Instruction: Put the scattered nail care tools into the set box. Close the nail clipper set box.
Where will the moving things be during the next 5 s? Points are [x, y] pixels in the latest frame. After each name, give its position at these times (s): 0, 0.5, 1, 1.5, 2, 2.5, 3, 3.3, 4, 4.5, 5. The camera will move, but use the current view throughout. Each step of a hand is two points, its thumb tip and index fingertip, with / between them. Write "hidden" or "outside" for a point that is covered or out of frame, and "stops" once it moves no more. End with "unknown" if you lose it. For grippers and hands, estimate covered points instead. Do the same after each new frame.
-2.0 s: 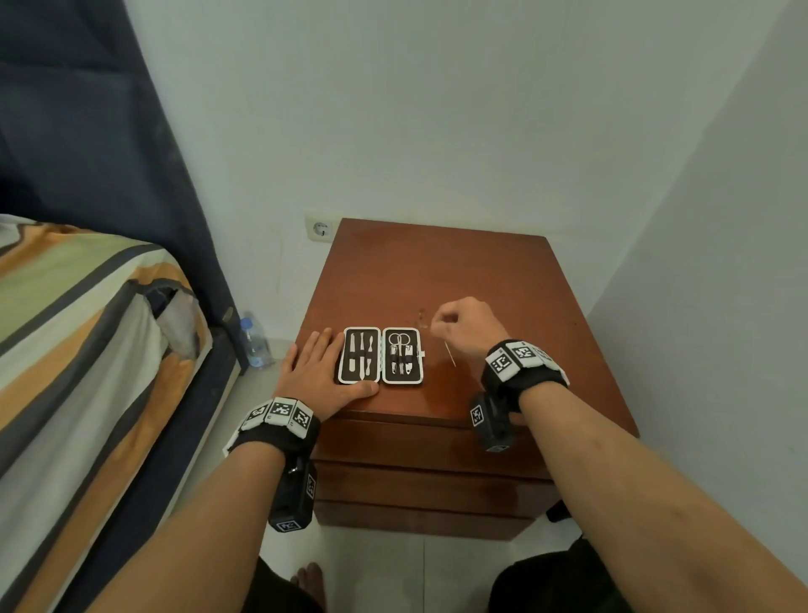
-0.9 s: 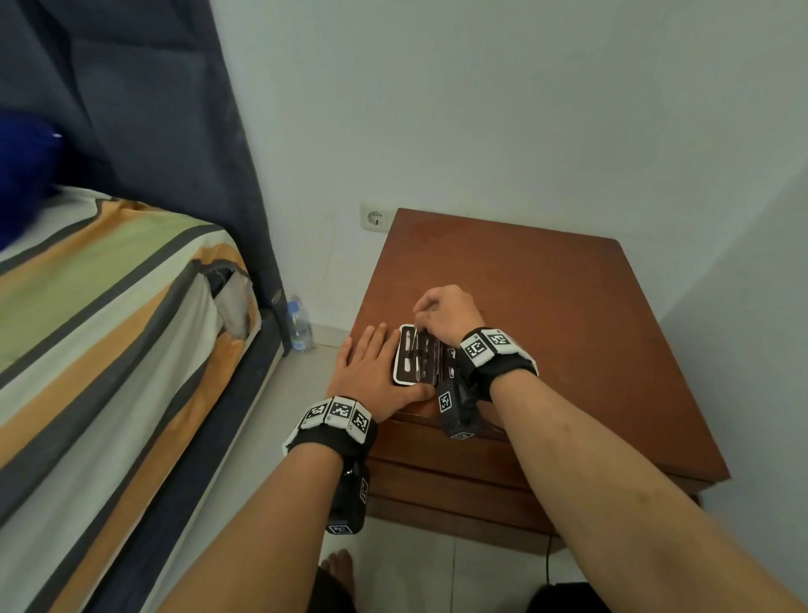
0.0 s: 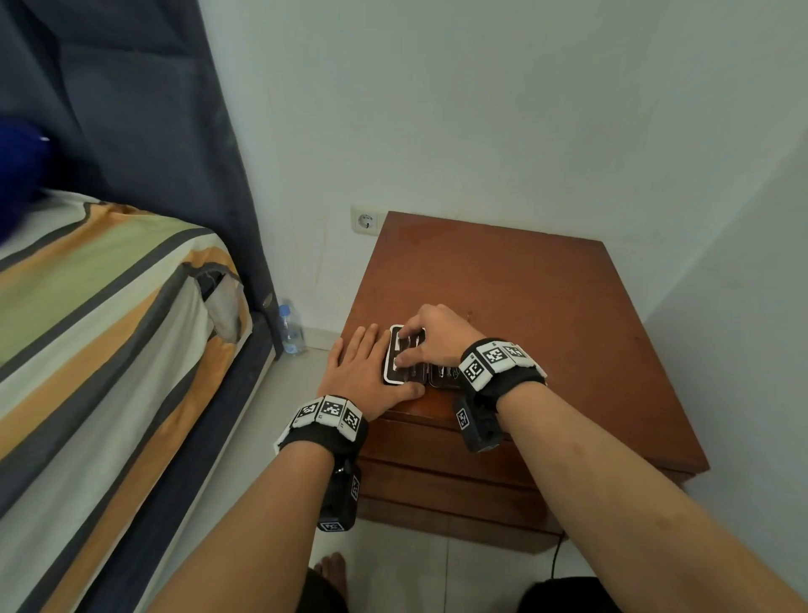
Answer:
checkered manicure set case: [414, 361] [414, 361] [414, 361] [433, 353] [451, 347] [463, 337] [469, 338] [472, 353] stops
left hand: [423, 384]/[387, 326] [424, 385]/[389, 326] [424, 385]/[387, 327] [418, 361]/[392, 331] [425, 324]/[425, 324] [437, 326]/[436, 323] [445, 306]/[447, 312] [447, 314]/[445, 333] [437, 359]/[435, 356] [437, 359]/[433, 355] [449, 363]/[436, 357]
right hand: [392, 360]/[399, 338] [396, 364]/[398, 338] [462, 347]/[472, 358] [468, 354]/[479, 359] [476, 319]/[487, 322] [496, 322]/[500, 323] [507, 318]/[507, 314] [515, 346]/[508, 339] [502, 364]/[503, 352] [496, 364]/[503, 354] [486, 371]/[500, 351]

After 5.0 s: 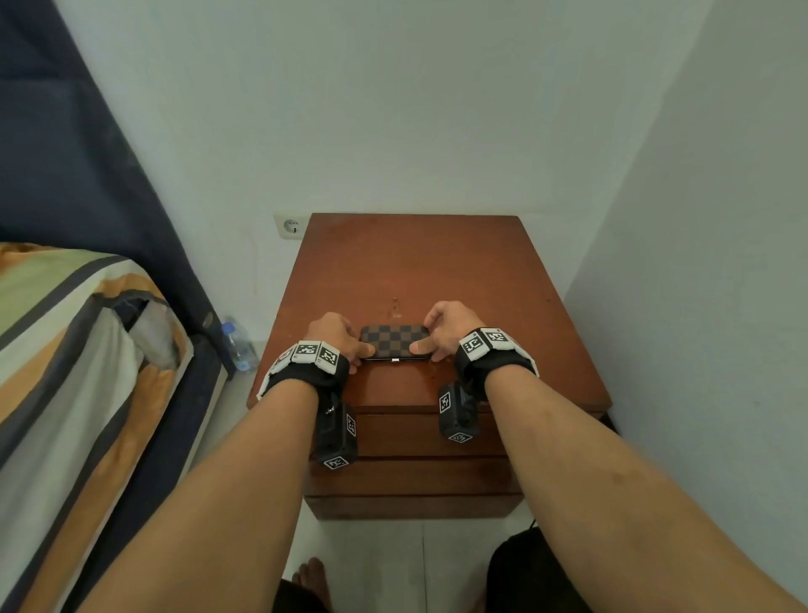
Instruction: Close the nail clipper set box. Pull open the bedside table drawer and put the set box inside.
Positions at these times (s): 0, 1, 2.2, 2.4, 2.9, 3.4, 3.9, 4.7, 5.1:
checkered manicure set case: [394, 343] [438, 351] [438, 351] [438, 351] [438, 351] [438, 351] [432, 351] [481, 392] [527, 459]
wooden bedside table drawer: [417, 435] [417, 435] [437, 476] [440, 508] [448, 572] stops
left hand: [375, 350]/[361, 346] [345, 388]/[339, 383] [306, 451]/[239, 453] [298, 498]/[240, 487] [280, 578]/[265, 608] [362, 482]/[301, 438] [410, 404]/[374, 352] [444, 426]/[402, 367] [472, 484]/[427, 409]
right hand: [410, 352]/[423, 331] [528, 371]/[532, 360] [588, 450]/[602, 458] [602, 488]/[614, 500] [636, 569]/[636, 571] [541, 473]/[559, 461] [451, 372]/[450, 339] [500, 426]/[500, 388] [557, 499]/[542, 440]

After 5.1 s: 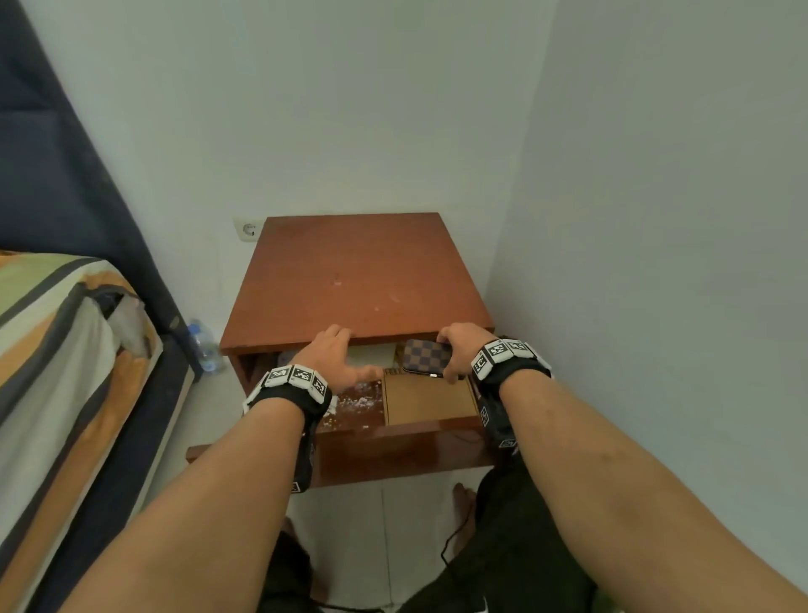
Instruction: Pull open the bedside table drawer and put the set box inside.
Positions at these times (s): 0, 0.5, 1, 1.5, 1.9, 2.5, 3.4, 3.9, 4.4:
checkered manicure set case: [427, 358] [422, 384] [425, 390] [429, 390] [430, 384] [430, 384] [430, 384] hidden hidden
wooden bedside table drawer: [379, 449] [379, 449] [379, 449] [379, 449] [379, 449] [374, 452] [369, 399] [368, 366] [365, 366]
left hand: [384, 367]/[355, 331] [380, 390]/[352, 355] [377, 389]/[351, 355] [377, 389]/[348, 353] [366, 397]/[339, 355] [277, 465]/[273, 436] [266, 386]/[277, 382] [276, 381]/[275, 362] [277, 363]/[276, 354]
right hand: [448, 382]/[441, 349] [444, 401]/[437, 380] [450, 391]/[441, 381] [455, 381]/[440, 362] [458, 388]/[449, 368] [488, 424]/[473, 416] [469, 366]/[459, 363] [451, 338]/[455, 339] [447, 338]/[451, 336]

